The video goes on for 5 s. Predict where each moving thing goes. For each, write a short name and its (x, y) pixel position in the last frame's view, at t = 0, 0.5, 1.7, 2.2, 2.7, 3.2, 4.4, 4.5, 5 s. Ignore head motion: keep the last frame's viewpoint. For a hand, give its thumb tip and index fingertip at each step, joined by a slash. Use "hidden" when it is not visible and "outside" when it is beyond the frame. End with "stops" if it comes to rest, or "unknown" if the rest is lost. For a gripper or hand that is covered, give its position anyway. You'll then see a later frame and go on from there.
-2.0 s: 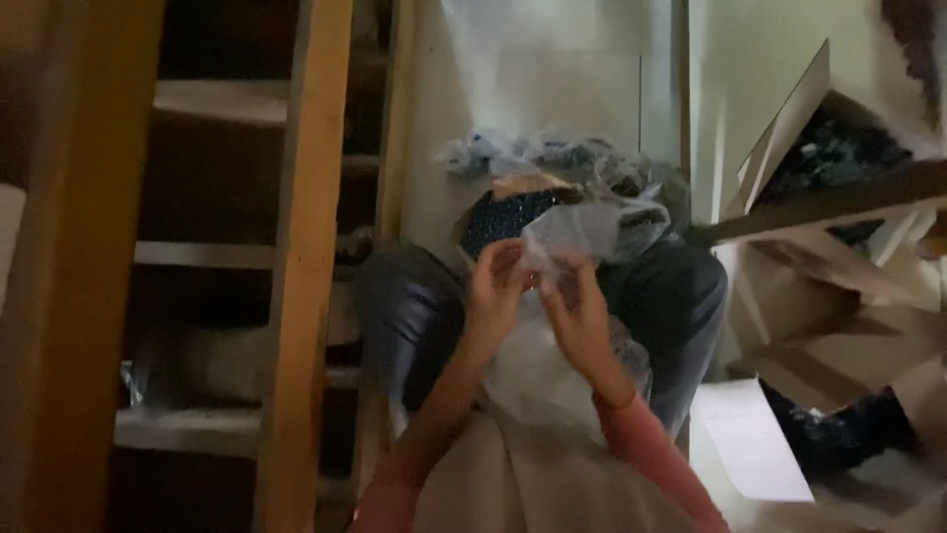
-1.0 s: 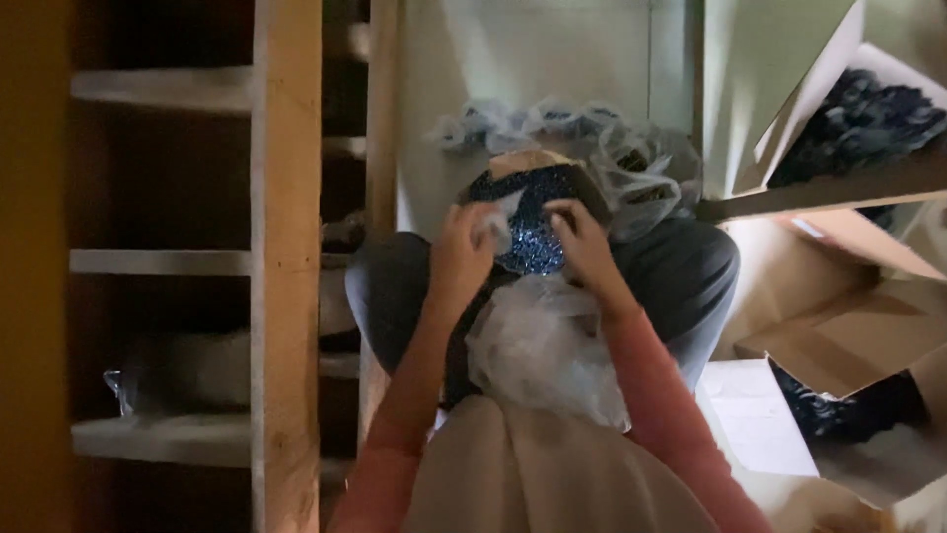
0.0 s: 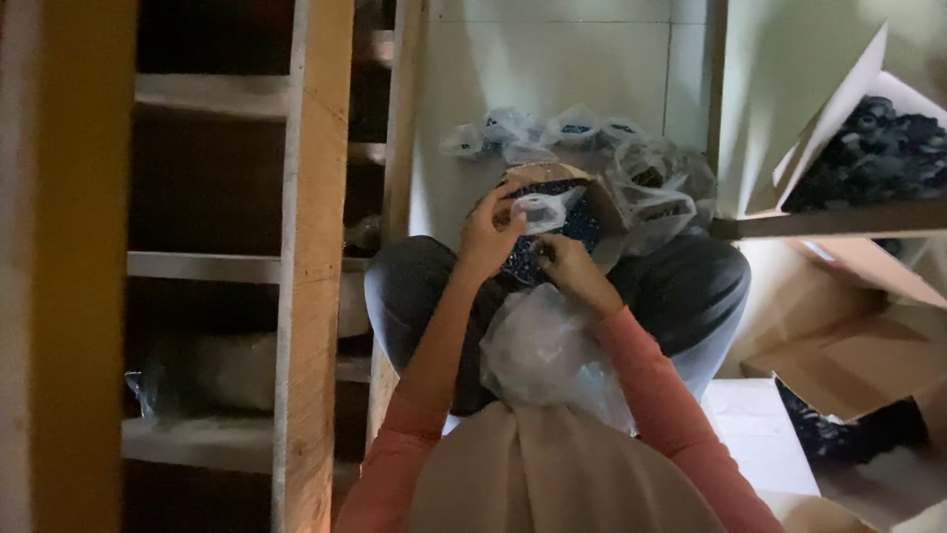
left hand: (520, 213)/(515, 185) (520, 218)/(529, 208) (526, 229)/(543, 227) (526, 229)/(535, 221) (532, 245)/(546, 218) (524, 240)/(552, 212) (523, 227)/(535, 202) (523, 227)/(538, 204) (522, 230)/(546, 201)
right hand: (533, 259)/(532, 250) (557, 257)/(544, 245) (562, 239)/(549, 226) (580, 248)/(565, 228) (550, 237)/(544, 214) (586, 232)/(580, 223) (553, 215)/(538, 201) (544, 217)/(532, 201) (594, 222)/(588, 225)

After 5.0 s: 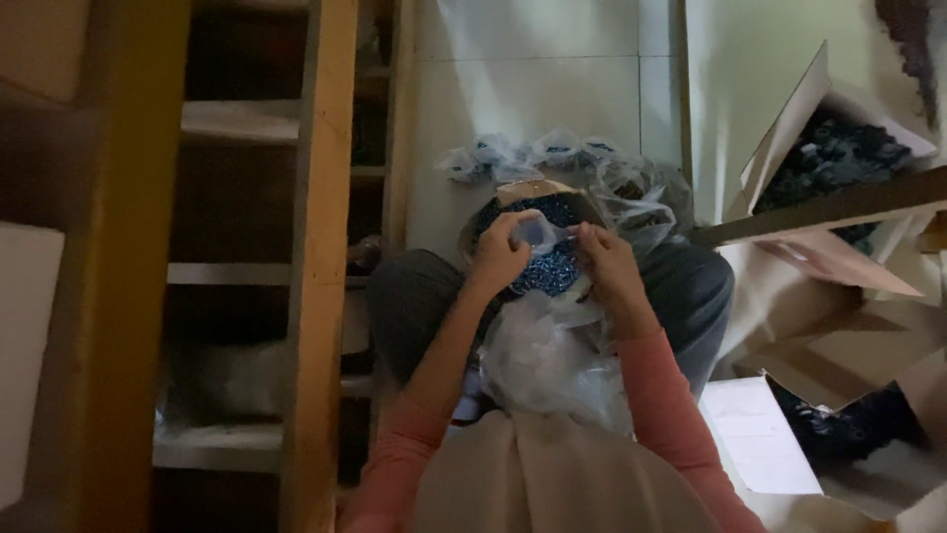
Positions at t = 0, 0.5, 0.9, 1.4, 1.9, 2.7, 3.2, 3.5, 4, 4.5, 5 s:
right hand: (583, 226)/(579, 231) (567, 241)/(556, 227) (564, 235)/(554, 220) (580, 255)/(572, 230) (548, 228)/(540, 215) (551, 226)/(543, 224) (592, 239)/(584, 252) (539, 246)/(546, 226) (595, 242)/(578, 235) (576, 257)/(568, 221) (551, 241)/(551, 202)

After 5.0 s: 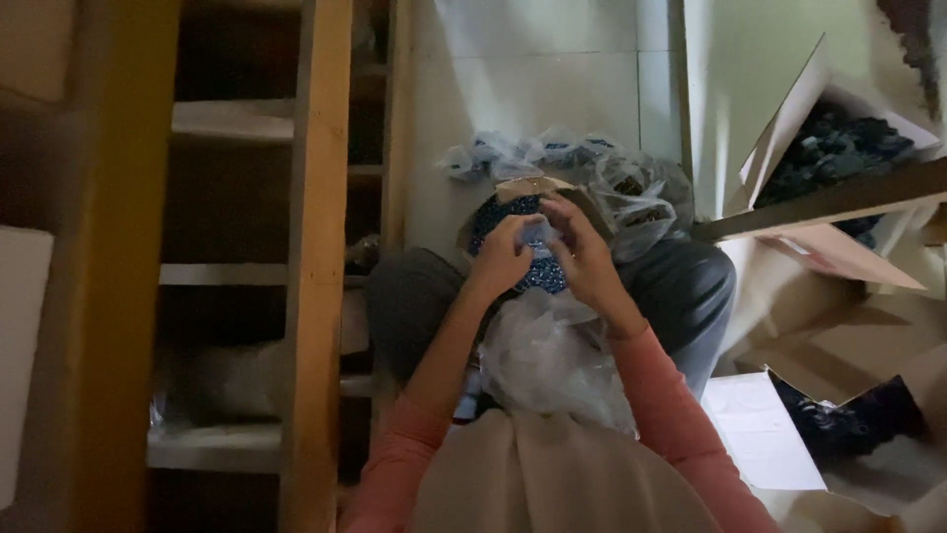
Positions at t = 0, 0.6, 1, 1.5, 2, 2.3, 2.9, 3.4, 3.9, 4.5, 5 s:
small clear plastic bag: (536, 235) (520, 209) (526, 213) (529, 221) (531, 224) stops
left hand: (520, 243)/(539, 215) (499, 216)/(518, 184) (507, 219)/(531, 192) (512, 225)/(534, 199) (512, 229)/(537, 201) stops
right hand: (550, 238)/(550, 198) (537, 264)/(521, 237) (541, 277)/(523, 254) (542, 281)/(535, 270) (568, 241)/(558, 242) (569, 227)/(552, 223) (560, 217)/(549, 221) (531, 220)/(537, 217) (575, 226)/(563, 221) (583, 230)/(576, 232) (549, 222)/(551, 208)

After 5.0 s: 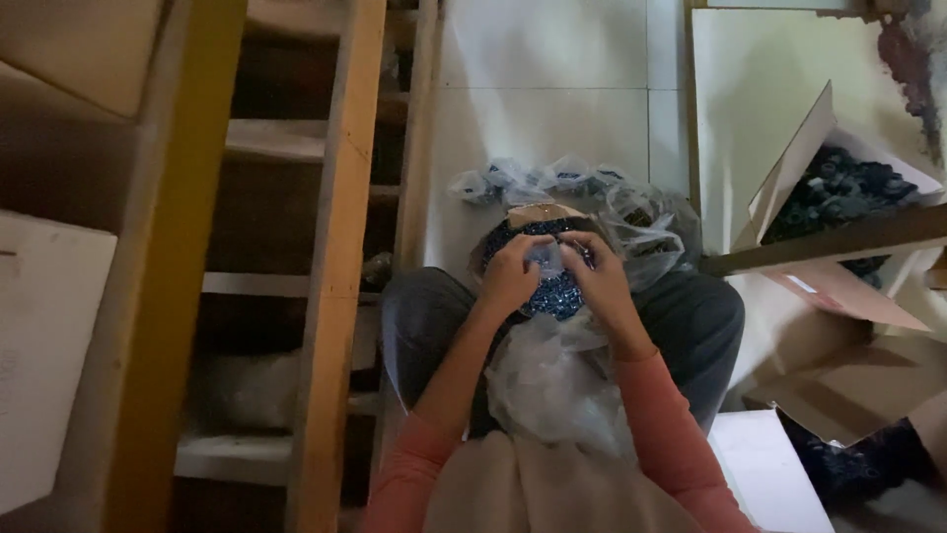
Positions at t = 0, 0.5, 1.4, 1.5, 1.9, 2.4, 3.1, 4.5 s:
right hand: (562, 250)/(564, 237) (576, 251)/(569, 238) (570, 248)/(567, 227) (571, 246)/(564, 226) (605, 257)/(590, 247) (565, 234)/(550, 241) (557, 253)/(554, 242) (600, 254)/(603, 229)

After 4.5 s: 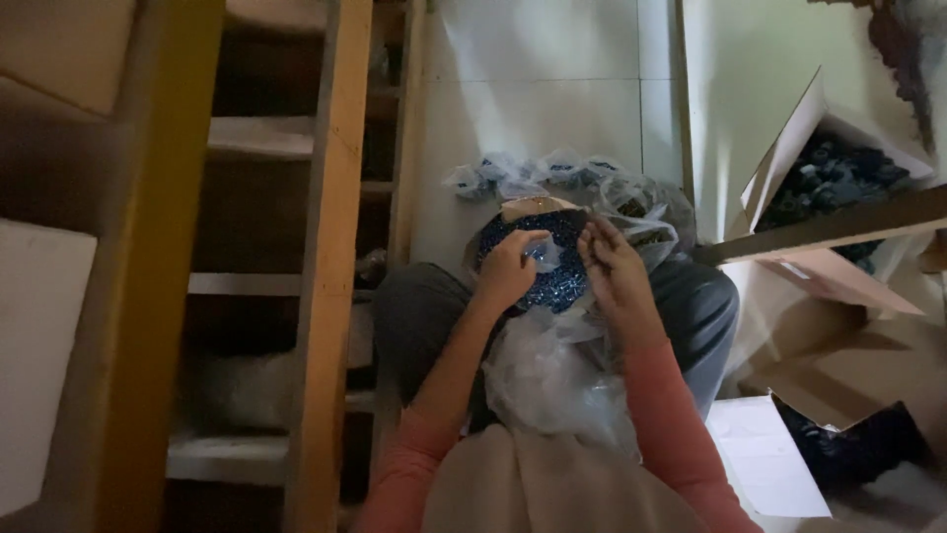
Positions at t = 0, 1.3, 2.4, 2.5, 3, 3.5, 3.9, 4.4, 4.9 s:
small clear plastic bag: (543, 253) (542, 253) (532, 234) (532, 234) (532, 242) stops
left hand: (524, 253)/(549, 230) (525, 256)/(544, 233) (511, 242)/(533, 212) (512, 242)/(534, 211) (514, 247)/(533, 217) (515, 248)/(536, 219) stops
right hand: (594, 245)/(596, 221) (555, 236)/(549, 226) (543, 272)/(537, 268) (543, 273)/(538, 269) (541, 297)/(534, 289) (573, 274)/(566, 269) (567, 262)/(560, 254) (565, 250)/(555, 235) (562, 230)/(554, 244)

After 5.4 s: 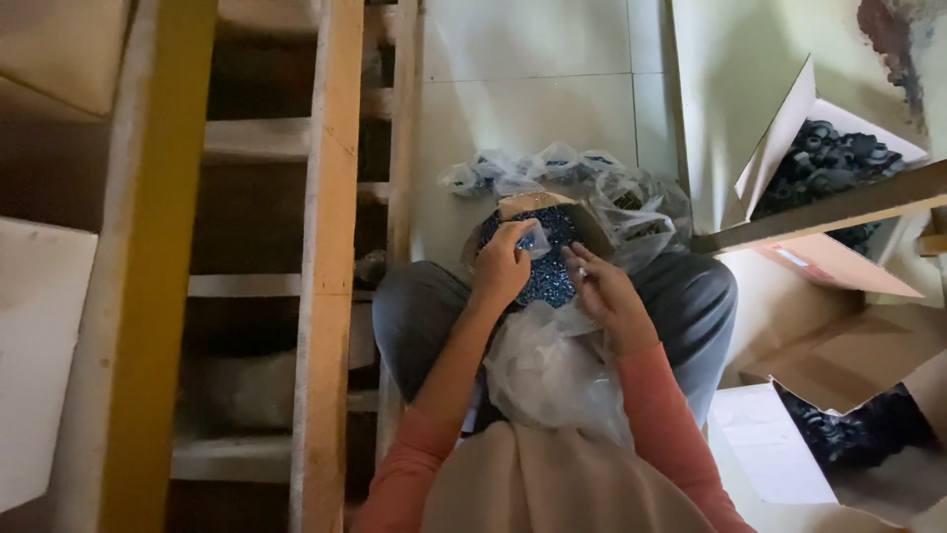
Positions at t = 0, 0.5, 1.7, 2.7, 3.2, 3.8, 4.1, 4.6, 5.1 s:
right hand: (577, 264)/(574, 242) (532, 231)/(532, 221) (582, 251)/(595, 242) (547, 278)/(539, 265) (539, 290)/(527, 274) (572, 263)/(563, 260) (573, 253)/(561, 243) (557, 236)/(553, 233) (567, 228)/(557, 244)

